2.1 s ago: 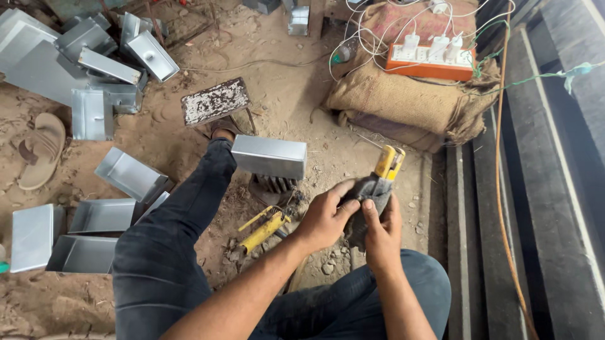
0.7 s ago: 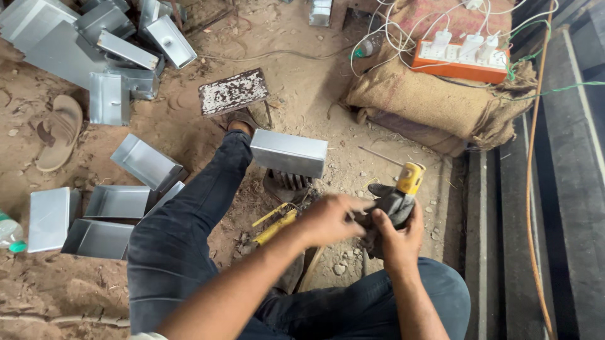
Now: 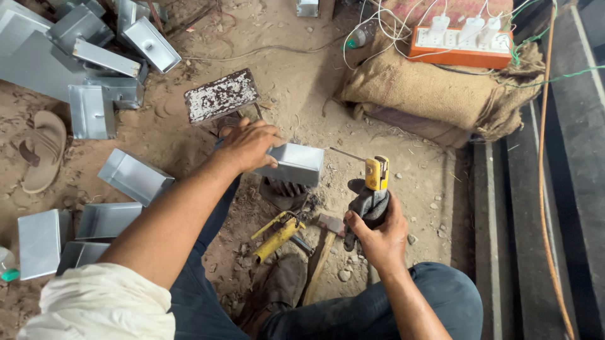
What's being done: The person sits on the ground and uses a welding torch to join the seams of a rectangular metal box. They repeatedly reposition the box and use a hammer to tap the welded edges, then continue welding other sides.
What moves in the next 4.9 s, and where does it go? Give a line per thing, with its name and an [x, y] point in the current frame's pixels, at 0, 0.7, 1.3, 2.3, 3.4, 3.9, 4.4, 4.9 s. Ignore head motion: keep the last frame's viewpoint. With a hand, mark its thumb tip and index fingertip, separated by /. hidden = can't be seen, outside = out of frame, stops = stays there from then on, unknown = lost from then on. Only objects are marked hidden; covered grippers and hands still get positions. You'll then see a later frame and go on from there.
yellow welding electrode holder with gray glove padding: [372, 198] [367, 203] [366, 203] [362, 203] [359, 205] [359, 203] [365, 201] [359, 202]
right hand: [349, 214]/[370, 191] [346, 221]/[368, 196] [344, 220]/[366, 194] [341, 219]/[365, 193] [340, 220]/[360, 195] stops

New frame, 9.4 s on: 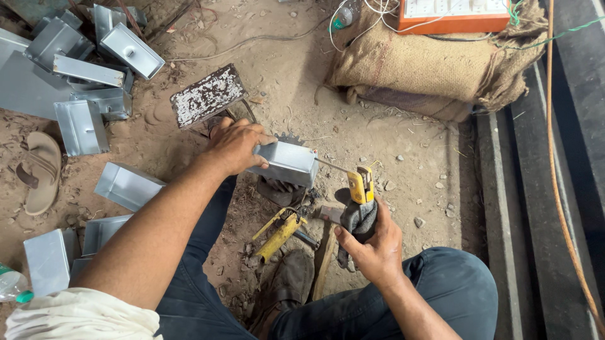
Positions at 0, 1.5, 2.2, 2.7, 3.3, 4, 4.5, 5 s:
yellow welding electrode holder with gray glove padding: [359, 208] [370, 210] [358, 216] [358, 217] [359, 216] [361, 215] [375, 211] [377, 210]
right hand: [338, 228]/[361, 195] [349, 230]/[364, 206] [340, 238]/[365, 202] [339, 239]/[355, 206] [342, 238]/[364, 202] [343, 235]/[355, 202] [350, 229]/[361, 201] [352, 228]/[369, 202]

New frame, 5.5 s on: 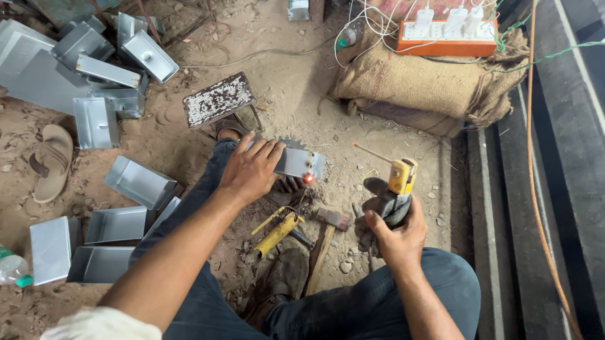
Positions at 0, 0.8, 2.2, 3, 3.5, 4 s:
rectangular sheet metal box: [290, 162] [312, 202] [291, 221] [286, 213] [278, 188] [284, 165]
yellow welding electrode holder with gray glove padding: [394, 199] [401, 198] [398, 196] [400, 200] [399, 199] [408, 201]
left hand: [279, 175]/[280, 141] [300, 238]/[270, 184] [277, 257]/[275, 234] [249, 237]/[261, 231] [266, 208]/[259, 203] [284, 176]/[288, 167]
right hand: [369, 212]/[391, 197] [377, 207]/[398, 194] [372, 206]/[397, 190] [374, 208]/[398, 191] [373, 208]/[395, 194] [380, 207]/[401, 195]

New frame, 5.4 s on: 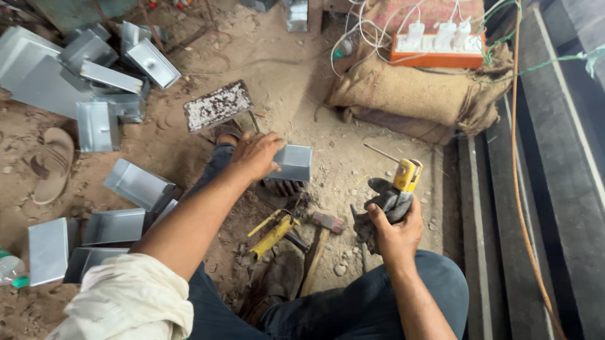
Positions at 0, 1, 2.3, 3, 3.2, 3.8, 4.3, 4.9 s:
rectangular sheet metal box: [280, 161] [279, 156] [280, 158] [281, 166] [286, 166] [294, 197] [311, 210] [294, 169]
yellow welding electrode holder with gray glove padding: [398, 197] [367, 189] [377, 217] [389, 231] stops
left hand: [280, 172]/[284, 143] [317, 173]/[285, 137] [295, 166]/[290, 138] [286, 157]/[287, 141] [286, 158]/[287, 141] [285, 181]/[273, 184] [307, 181]/[321, 154] [264, 159]/[267, 161]
right hand: [372, 204]/[391, 196] [351, 212]/[371, 195] [376, 206]/[372, 213] [383, 200]/[403, 198] [379, 191]/[393, 182] [321, 196]/[317, 194] [322, 206]/[326, 198] [367, 178]/[360, 179]

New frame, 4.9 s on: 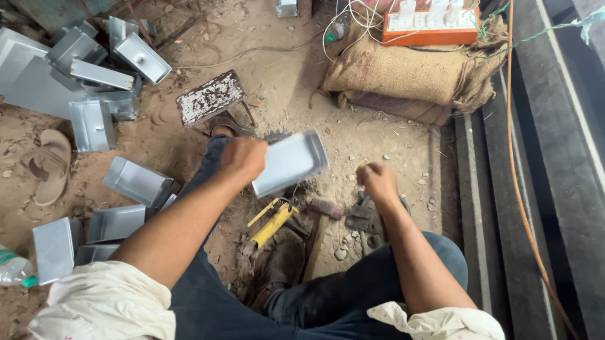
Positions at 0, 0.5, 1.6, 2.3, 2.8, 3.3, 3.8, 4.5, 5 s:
rectangular sheet metal box: [287, 162] [278, 144] [287, 146] [288, 147] [278, 157] [276, 160] [288, 139] [297, 149] [304, 143]
hammer with wooden handle: [320, 229] [325, 236] [304, 198] [297, 201] [329, 192] [347, 183] [358, 180] [344, 179] [283, 152]
left hand: [257, 154]/[260, 156] [255, 152]/[254, 152] [264, 137]/[265, 136] [264, 141]/[265, 139] [260, 160]/[259, 161] [274, 170]/[278, 140] [274, 119]/[277, 122] [279, 158]/[268, 143] [285, 148]/[274, 138]
right hand: [362, 168]/[356, 169] [309, 242]/[328, 236] [303, 200]/[297, 211] [298, 201]/[296, 215] [328, 195]/[322, 203] [347, 180]/[338, 191] [360, 178]/[348, 189] [340, 180]/[337, 189] [276, 160]/[288, 173]

